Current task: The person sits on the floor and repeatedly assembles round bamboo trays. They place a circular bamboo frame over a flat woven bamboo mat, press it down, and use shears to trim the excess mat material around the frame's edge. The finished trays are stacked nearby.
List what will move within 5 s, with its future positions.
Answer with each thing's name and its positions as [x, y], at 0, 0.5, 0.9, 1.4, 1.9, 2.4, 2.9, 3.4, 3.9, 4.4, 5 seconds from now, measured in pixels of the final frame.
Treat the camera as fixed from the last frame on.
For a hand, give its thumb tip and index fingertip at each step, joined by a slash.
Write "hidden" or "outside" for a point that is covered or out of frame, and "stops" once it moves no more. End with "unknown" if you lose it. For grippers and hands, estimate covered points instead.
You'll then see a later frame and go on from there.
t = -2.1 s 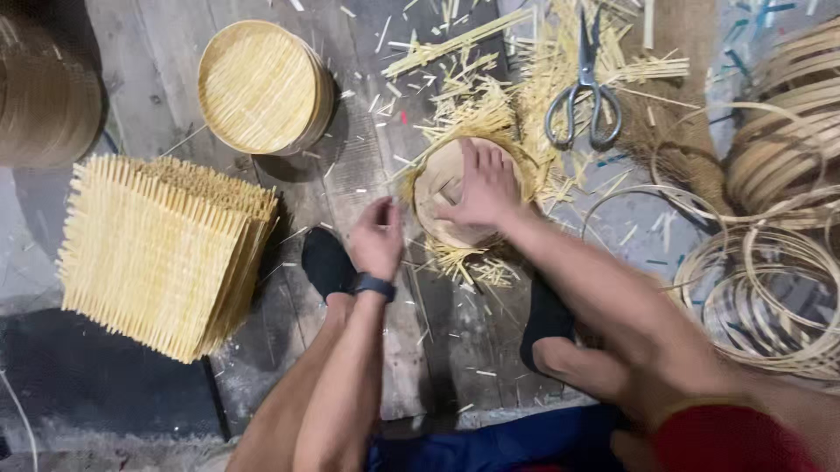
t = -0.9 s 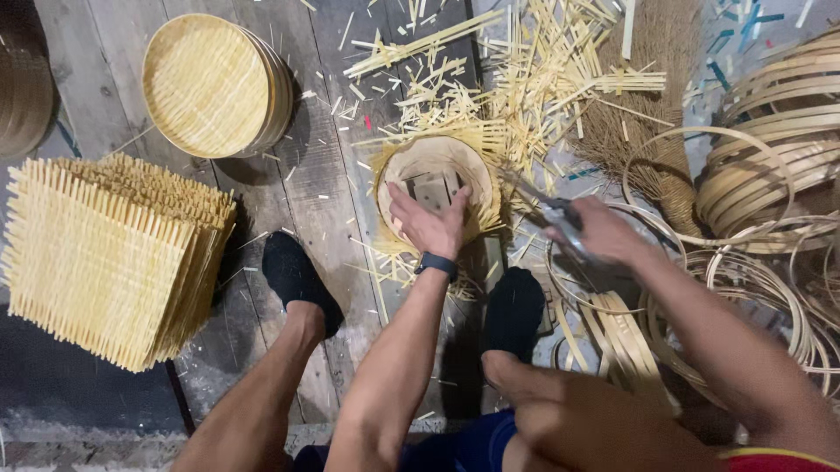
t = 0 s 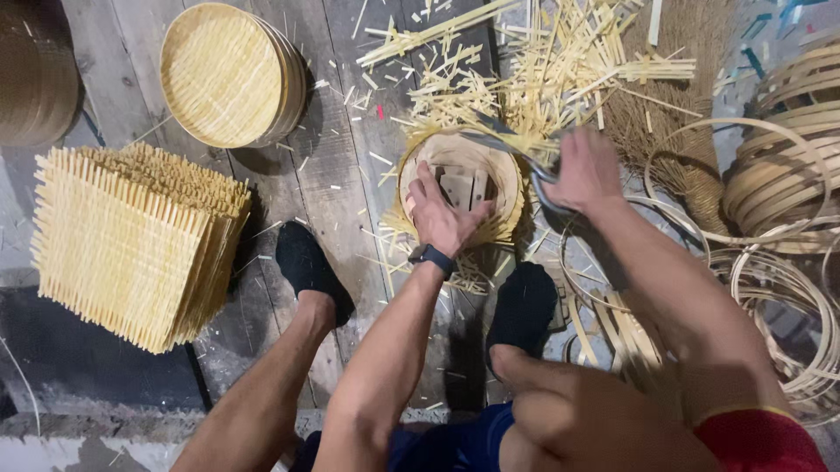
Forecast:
large metal shears: [532, 157] [532, 153] [527, 150] [523, 149] [525, 151] [533, 153] [534, 157] [528, 159] [515, 149] [513, 146] [528, 156]
left hand: [488, 206]/[416, 162] [483, 215]/[425, 157] [470, 224]/[448, 153] [451, 231]/[459, 155] [462, 235]/[448, 167] [472, 215]/[424, 167] [480, 221]/[452, 175] [471, 224]/[415, 168] [458, 233]/[440, 164] [472, 230]/[447, 165] [447, 248]/[472, 185]
right hand: [544, 175]/[567, 142] [548, 178]/[573, 150] [545, 170]/[564, 133] [535, 161]/[562, 144] [548, 166]/[563, 147] [555, 163]/[565, 144] [550, 163]/[569, 152] [533, 167]/[554, 141] [537, 152]/[554, 135] [544, 166]/[549, 144] [552, 161]/[565, 149]

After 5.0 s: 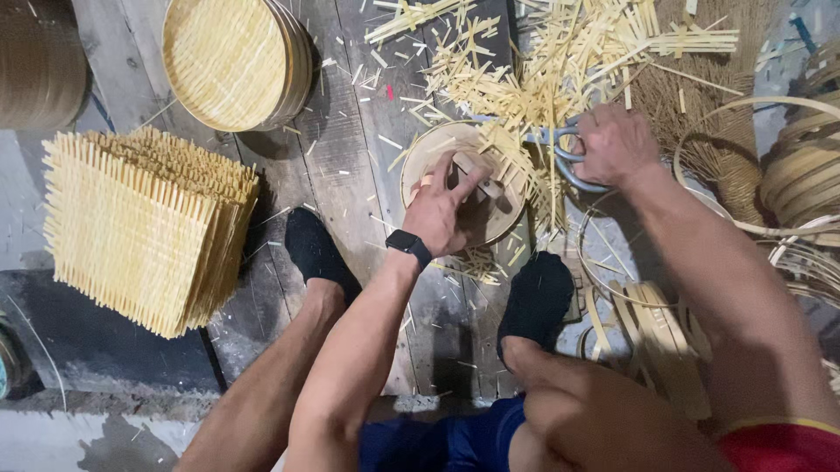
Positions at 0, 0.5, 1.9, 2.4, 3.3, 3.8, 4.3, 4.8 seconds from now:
large metal shears: [549, 138] [570, 105] [620, 78] stops
round wooden mold with handle: [463, 184] [463, 183] [485, 202] [487, 198] [461, 168] [486, 170] [484, 196] [487, 197]
round woven bamboo tray: [463, 184] [463, 183] [485, 202] [487, 197] [457, 168] [472, 157] [434, 173] [345, 188]
left hand: [460, 235]/[487, 170] [461, 236]/[485, 168] [432, 168]/[424, 166] [431, 201]/[423, 202] [433, 223]/[422, 216] [448, 179]/[444, 163] [385, 159]/[383, 152] [263, 201]/[290, 211]
right hand: [574, 143]/[589, 130] [585, 128]/[593, 109] [527, 161]/[539, 152] [538, 173]/[548, 172] [515, 191]/[543, 169] [477, 197]/[510, 163] [509, 210]/[518, 165] [512, 203]/[509, 177]

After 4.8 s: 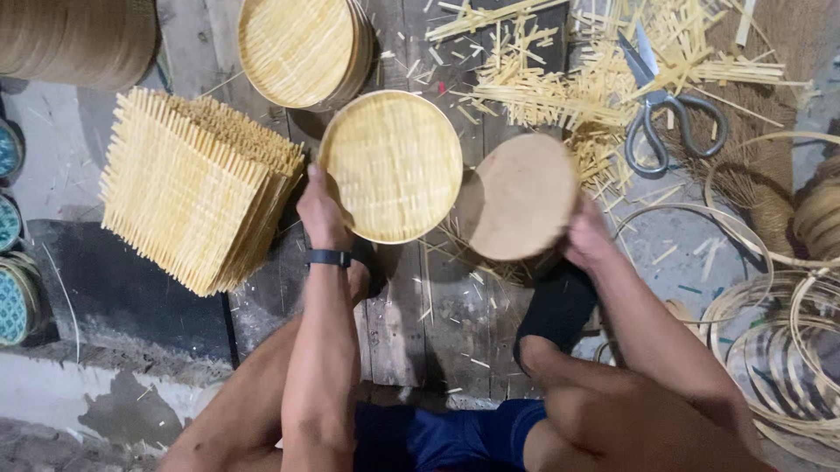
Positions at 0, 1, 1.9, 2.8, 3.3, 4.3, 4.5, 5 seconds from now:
round wooden mold with handle: [520, 197] hidden [513, 185] [489, 166] [505, 179] hidden hidden hidden
round woven bamboo tray: [390, 167] [494, 164] [297, 34] stops
woven bamboo mat: [180, 191] [180, 191] [180, 191] [174, 171] [372, 108] [503, 162] stops
thin bamboo hoop: hidden hidden hidden hidden hidden outside outside [600, 117]
left hand: [310, 169]/[333, 182] [442, 231]/[430, 199] [325, 100]/[329, 89] [226, 210]/[220, 196] [401, 206]/[402, 172] [424, 183]/[400, 168] [400, 153]/[361, 133] [473, 94]/[504, 89]
right hand: [548, 200]/[545, 178] [569, 225]/[559, 228] [570, 229]/[563, 238] [526, 201]/[516, 214] [595, 174]/[559, 175] outside outside [730, 102]/[737, 89]

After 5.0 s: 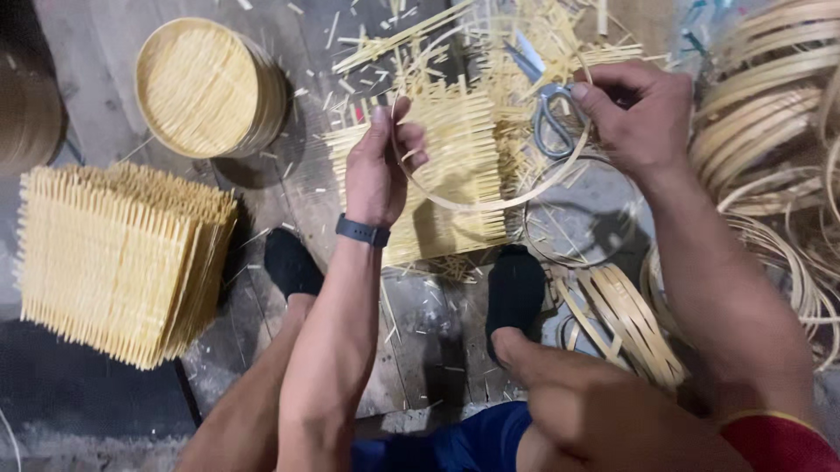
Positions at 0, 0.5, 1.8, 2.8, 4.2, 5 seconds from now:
woven bamboo mat: [423, 177] [423, 177] [423, 177] [423, 177] [433, 164] [431, 170]
thin bamboo hoop: [488, 115] [451, 182] [430, 179] stops
left hand: [376, 115]/[404, 107] [353, 133]/[363, 162] [352, 177]/[352, 174] [369, 185]/[362, 182] [405, 114]/[406, 114] [384, 139]/[357, 119]
right hand: [583, 84]/[586, 74] [512, 118]/[497, 140] [499, 148]/[501, 141] [487, 155]/[493, 148] [430, 205]/[408, 185] [381, 119]/[391, 119]

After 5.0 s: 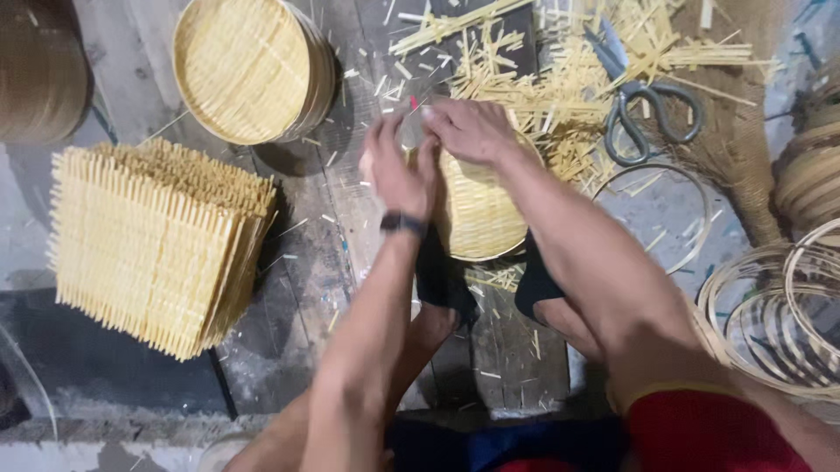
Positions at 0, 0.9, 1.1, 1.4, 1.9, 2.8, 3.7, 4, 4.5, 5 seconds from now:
large metal shears: [633, 92] [633, 92] [633, 92] [633, 92] [633, 92] [599, 103] [575, 199] [522, 157] [638, 18] [573, 182]
round wooden mold with handle: hidden hidden hidden [505, 272] [473, 233] [478, 205] [464, 206] [460, 204] [478, 214] [475, 200]
woven bamboo mat: [472, 181] [471, 187] [498, 172] [501, 263] [467, 224] [478, 202] [466, 204] [463, 204] [484, 214] [478, 201]
thin bamboo hoop: [474, 187] [471, 194] [500, 189] [506, 282] [471, 233] [478, 205] [465, 206] [462, 204] [478, 214] [475, 200]
left hand: [424, 145]/[397, 124] [414, 175]/[409, 165] [446, 178]/[443, 154] [473, 302]/[486, 294] [398, 264]/[405, 252] [498, 238]/[449, 180] [496, 236]/[446, 176] [491, 223]/[444, 175] [512, 126]/[442, 78] [494, 237]/[447, 172]
right hand: [421, 122]/[431, 120] [525, 80]/[542, 65] [685, 142]/[700, 127] [572, 192]/[582, 161] [445, 262]/[431, 197] [604, 150]/[636, 113] [541, 221]/[548, 222] [495, 206]/[528, 173] [618, 37]/[640, 27] [575, 215]/[607, 190]

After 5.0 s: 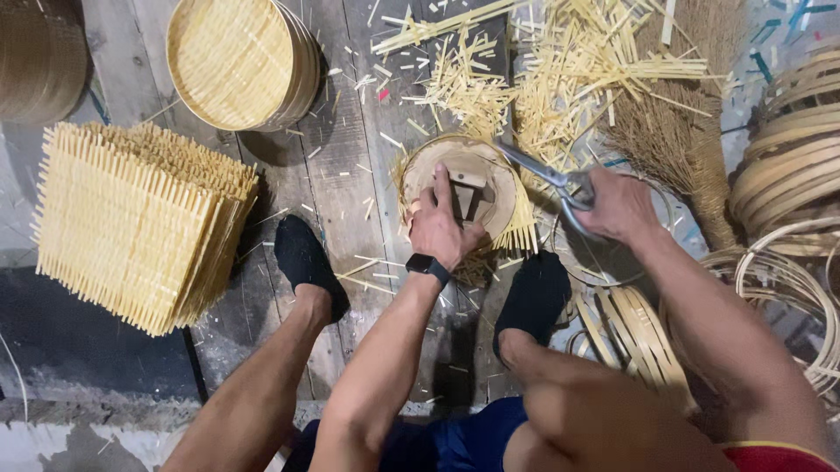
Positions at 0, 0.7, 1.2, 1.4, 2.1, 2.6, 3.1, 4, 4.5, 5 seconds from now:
large metal shears: [556, 181] [530, 163] [546, 170] [527, 157] stops
left hand: [478, 232]/[434, 166] [480, 233]/[436, 167] [469, 236]/[444, 164] [467, 238]/[454, 166] [484, 215]/[421, 170] [473, 232]/[445, 160] [480, 220]/[430, 167] [466, 242]/[453, 171] [478, 209]/[433, 170] [477, 224]/[460, 182]
right hand: [560, 214]/[594, 191] [537, 190]/[573, 156] [558, 188]/[573, 170] [548, 175]/[564, 151] [542, 173]/[561, 146] [544, 168]/[560, 148] [560, 170]/[571, 148] [545, 172]/[558, 154] [545, 170]/[561, 147] [545, 167]/[563, 145]

